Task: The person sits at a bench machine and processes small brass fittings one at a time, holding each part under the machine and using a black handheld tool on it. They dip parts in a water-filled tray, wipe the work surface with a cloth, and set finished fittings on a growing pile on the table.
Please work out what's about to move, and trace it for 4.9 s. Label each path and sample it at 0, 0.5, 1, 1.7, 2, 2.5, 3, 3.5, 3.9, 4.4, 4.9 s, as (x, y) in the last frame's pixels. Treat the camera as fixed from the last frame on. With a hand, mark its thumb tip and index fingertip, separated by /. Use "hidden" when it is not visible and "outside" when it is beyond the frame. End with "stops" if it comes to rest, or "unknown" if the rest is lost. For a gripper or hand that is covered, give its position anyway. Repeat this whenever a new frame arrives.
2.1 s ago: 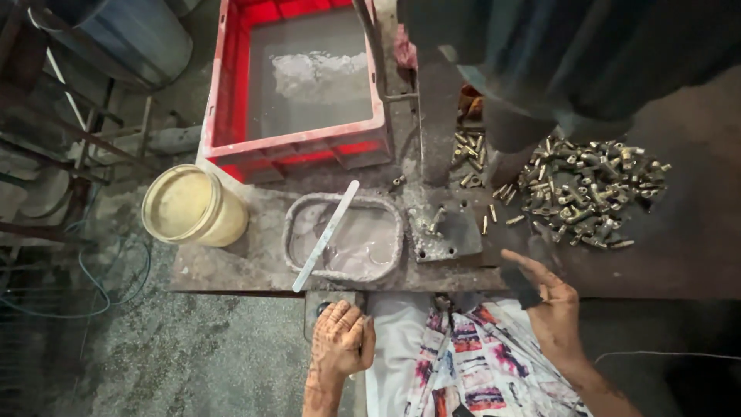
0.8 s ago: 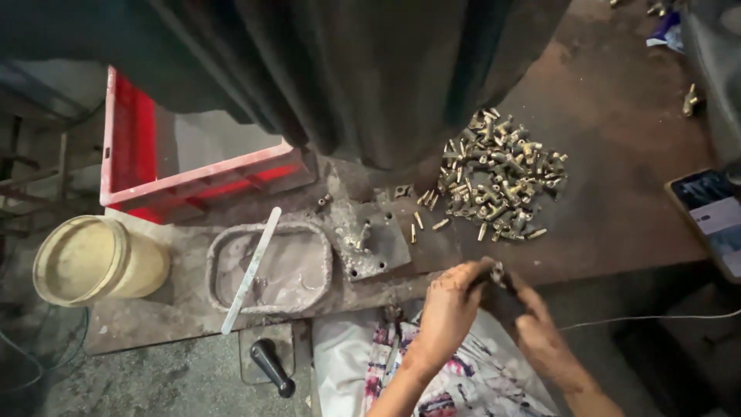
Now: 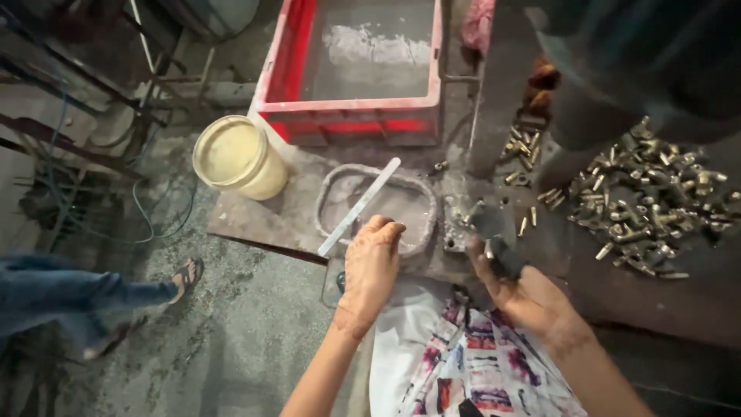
black handheld tool: (505, 259) (490, 263) (502, 273) (521, 290) (520, 292) stops
brass valve fitting: (490, 248) (473, 248) (483, 256) (503, 277) stops
right hand: (509, 253)/(486, 243) (486, 264)/(463, 246) (511, 280)/(489, 251) (535, 301)/(515, 280) (524, 301)/(508, 278) (523, 305)/(502, 282) (534, 310)/(521, 287) (536, 308)/(522, 286) (529, 308)/(516, 283) (522, 305)/(506, 280) (532, 316)/(518, 287)

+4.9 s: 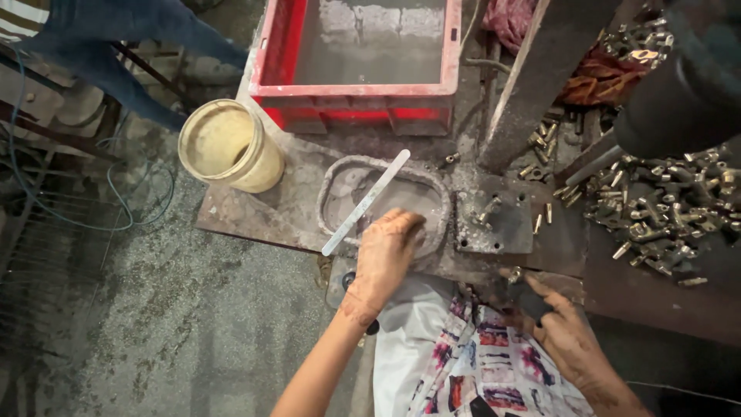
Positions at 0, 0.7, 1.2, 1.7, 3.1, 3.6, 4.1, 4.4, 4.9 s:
black handheld tool: (528, 299) (516, 301) (488, 271) (560, 231) (585, 204) (590, 205) (565, 207) (567, 222) (585, 223)
brass valve fitting: (513, 278) (503, 279) (463, 244) (565, 198) (556, 181) (561, 185) (554, 176) (558, 189) (573, 192)
brass valve fitting: hidden hidden hidden hidden (562, 245) (518, 213) (499, 231) stops
small brass pin: hidden (427, 238) (459, 238) hidden hidden hidden hidden hidden hidden
left hand: (421, 234)/(425, 225) (421, 237)/(424, 227) (445, 242)/(452, 228) (556, 236)/(570, 196) (518, 264)/(538, 238) (513, 250)/(526, 219) (571, 305)/(580, 285) (412, 255)/(417, 242) (418, 241)/(421, 231)
right hand: (541, 319)/(526, 288) (533, 325)/(519, 289) (485, 272)/(476, 236) (552, 243)/(552, 203) (574, 205)/(547, 178) (592, 213)/(561, 177) (578, 228)/(564, 177) (568, 241)/(548, 187) (580, 236)/(564, 188)

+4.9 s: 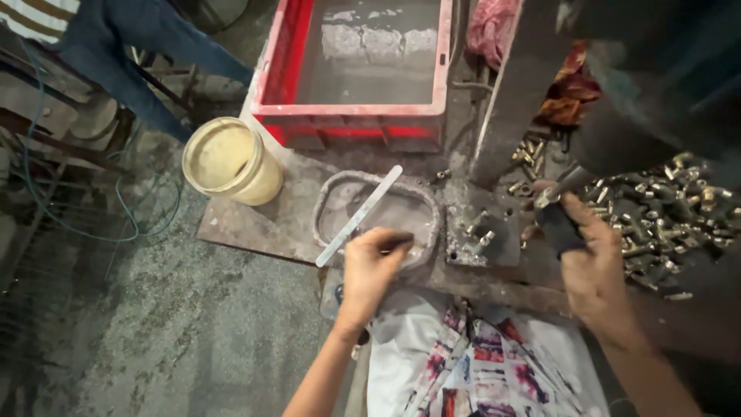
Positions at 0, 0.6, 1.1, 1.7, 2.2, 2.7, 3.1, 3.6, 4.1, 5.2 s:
black handheld tool: (559, 227) (545, 220) (547, 221) (542, 219) (549, 218) (520, 264) (499, 224) (540, 219) (532, 223) (566, 205)
brass valve fitting: (546, 198) (534, 194) (535, 193) (531, 191) (531, 189) (510, 233) (364, 47) hidden hidden hidden
brass valve fitting: (484, 241) (484, 241) (484, 241) (484, 241) (482, 233) (480, 225) (479, 218) (554, 185) hidden (549, 188)
small brass pin: (405, 246) (468, 248) hidden hidden hidden hidden hidden hidden hidden hidden
left hand: (406, 247)/(410, 238) (462, 267)/(461, 256) (462, 258)/(455, 248) (466, 239)/(460, 219) (507, 217)/(489, 179) (497, 255)/(499, 242) (427, 223)/(428, 199) (546, 205)/(552, 176) (533, 247)/(549, 226) (481, 254)/(487, 223)
right hand: (556, 239)/(538, 194) (547, 226)/(528, 196) (541, 221)/(527, 188) (535, 220)/(526, 186) (542, 227)/(530, 183) (539, 285)/(516, 245) (520, 254)/(481, 228) (541, 229)/(539, 185) (539, 233)/(543, 208) (555, 209)/(530, 186)

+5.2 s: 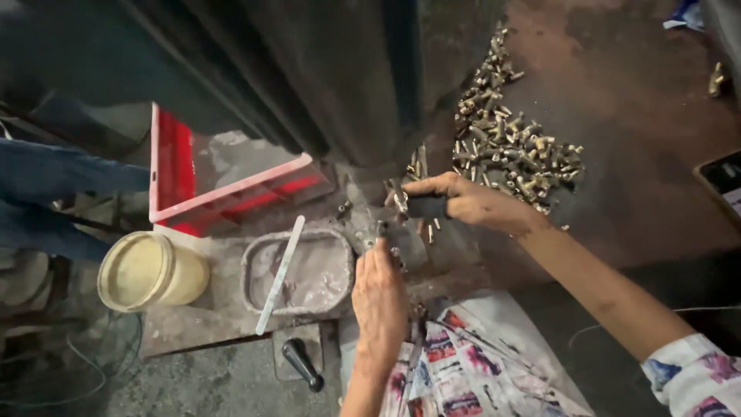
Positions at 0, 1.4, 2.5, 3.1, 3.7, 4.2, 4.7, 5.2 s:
black handheld tool: (426, 205) (431, 228) (414, 219) (423, 225) (438, 259) (447, 306) (426, 243) (429, 231)
brass valve fitting: (398, 199) (409, 209) (396, 199) (404, 204) (407, 242) hidden hidden hidden
brass valve fitting: (394, 254) (377, 254) (377, 254) (377, 254) (377, 254) (377, 254) (392, 222) (396, 217)
left hand: (390, 270)/(385, 241) (335, 295)/(334, 287) (373, 252)/(361, 241) (380, 274)/(368, 255) (371, 247)/(371, 220) (370, 304)/(373, 291) (399, 239)/(386, 219) (452, 258)/(447, 233)
right hand: (418, 212)/(395, 200) (435, 239)/(401, 207) (422, 233)/(394, 201) (428, 232)/(397, 202) (448, 258)/(420, 231) (465, 302)/(428, 295) (424, 250)/(406, 219) (440, 242)/(432, 227)

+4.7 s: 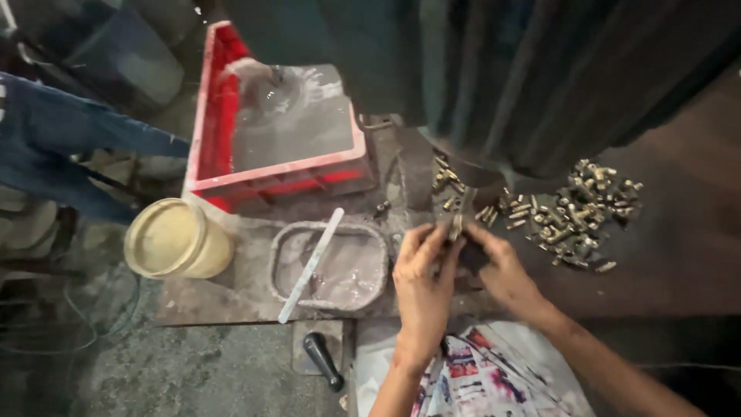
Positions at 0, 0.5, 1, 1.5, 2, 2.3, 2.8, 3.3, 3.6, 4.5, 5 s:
black handheld tool: (472, 254) (470, 241) (471, 235) (490, 213) (496, 211) (487, 215) (481, 234) (487, 237) (477, 235) (482, 233) (482, 229)
brass valve fitting: (455, 228) (456, 224) (458, 220) (473, 207) (478, 204) (465, 199) (457, 215) (460, 216) (455, 214) (467, 213) (469, 206)
brass valve fitting: hidden hidden hidden (462, 272) (447, 259) (439, 252) stops
small brass pin: hidden hidden hidden hidden hidden hidden hidden (370, 283) (437, 282) hidden hidden
left hand: (457, 247)/(447, 224) (496, 274)/(496, 247) (514, 236)/(510, 223) (474, 283)/(471, 268) (463, 254)/(472, 239) (501, 244)/(499, 242) (355, 287)/(361, 274) (365, 292)/(366, 282) (433, 299)/(430, 289) (426, 250)/(426, 232) (427, 279)/(418, 260)
right hand: (468, 261)/(455, 226) (481, 254)/(474, 237) (486, 250)/(468, 210) (478, 219)/(455, 207) (487, 215)/(461, 203) (478, 228)/(459, 205) (487, 251)/(454, 214) (482, 247)/(461, 211) (475, 238)/(449, 208) (472, 242)/(459, 206) (478, 228)/(459, 200)

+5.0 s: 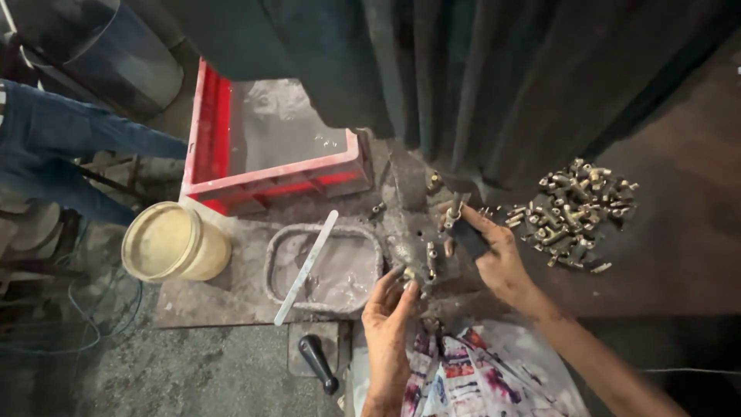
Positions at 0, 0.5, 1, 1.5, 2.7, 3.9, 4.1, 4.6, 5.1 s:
black handheld tool: (468, 237) (469, 240) (479, 321) (450, 273) (475, 230) (473, 241) (475, 241) (474, 249) (470, 243)
brass valve fitting: (452, 215) (448, 211) (454, 305) hidden hidden hidden hidden hidden hidden
brass valve fitting: (432, 256) (432, 256) (432, 256) (432, 262) hidden (454, 215) (455, 221) (455, 227) (453, 221)
brass valve fitting: hidden hidden hidden hidden (479, 316) (426, 262) stops
small brass pin: hidden hidden hidden hidden hidden hidden hidden (364, 291) (416, 274)
left hand: (414, 289)/(405, 269) (418, 249)/(412, 228) (443, 319)/(442, 303) (422, 287)/(415, 265) (480, 313)/(480, 300) (433, 325)/(440, 311) (354, 302)/(357, 289) (358, 299)/(358, 291) (415, 294)/(409, 284)
right hand: (464, 236)/(444, 209) (457, 245)/(444, 213) (496, 316)/(455, 294) (469, 278)/(438, 246) (472, 234)/(463, 237) (481, 259)/(457, 219) (480, 258)/(451, 222) stops

